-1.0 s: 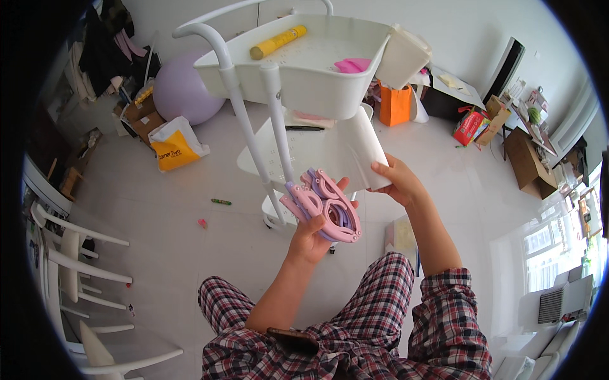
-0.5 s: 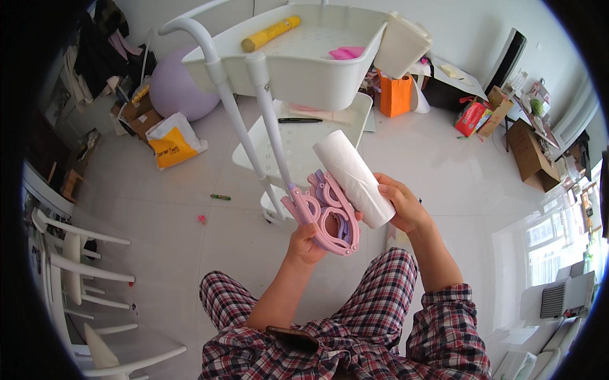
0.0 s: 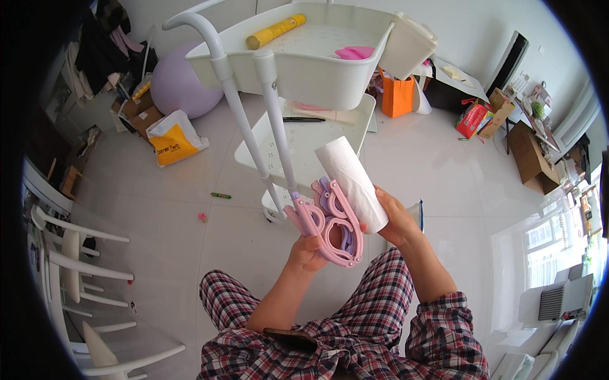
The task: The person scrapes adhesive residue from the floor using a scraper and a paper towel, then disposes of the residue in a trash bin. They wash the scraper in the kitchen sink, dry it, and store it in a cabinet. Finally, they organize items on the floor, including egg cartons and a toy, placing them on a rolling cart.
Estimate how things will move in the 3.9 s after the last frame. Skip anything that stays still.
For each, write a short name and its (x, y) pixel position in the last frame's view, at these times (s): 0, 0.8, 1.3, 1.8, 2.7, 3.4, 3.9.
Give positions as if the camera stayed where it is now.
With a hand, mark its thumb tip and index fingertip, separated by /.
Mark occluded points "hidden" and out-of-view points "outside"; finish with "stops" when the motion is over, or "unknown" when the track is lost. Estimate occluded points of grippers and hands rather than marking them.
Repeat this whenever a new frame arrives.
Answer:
bunch of pink and purple folding hangers: (326, 223) (308, 255) hidden hidden hidden hidden hidden
white paper towel roll: (352, 184) (338, 219) hidden hidden hidden hidden hidden
single pink folding hanger: (310, 106) (310, 106) (317, 109) (329, 110) (327, 113) (420, 170) (564, 188)
flat cream folded cloth: (331, 115) (331, 115) (331, 115) (331, 115) (326, 129) (408, 204) (521, 237)
left hand: (318, 239)/(340, 199) (292, 281)/(319, 225) unknown
right hand: (379, 187)/(358, 185) (346, 124)/(349, 119) (318, 114)/(321, 103) (344, 106)/(346, 103) (345, 102)/(350, 106) (440, 200)/(430, 203) (552, 244)/(536, 220)

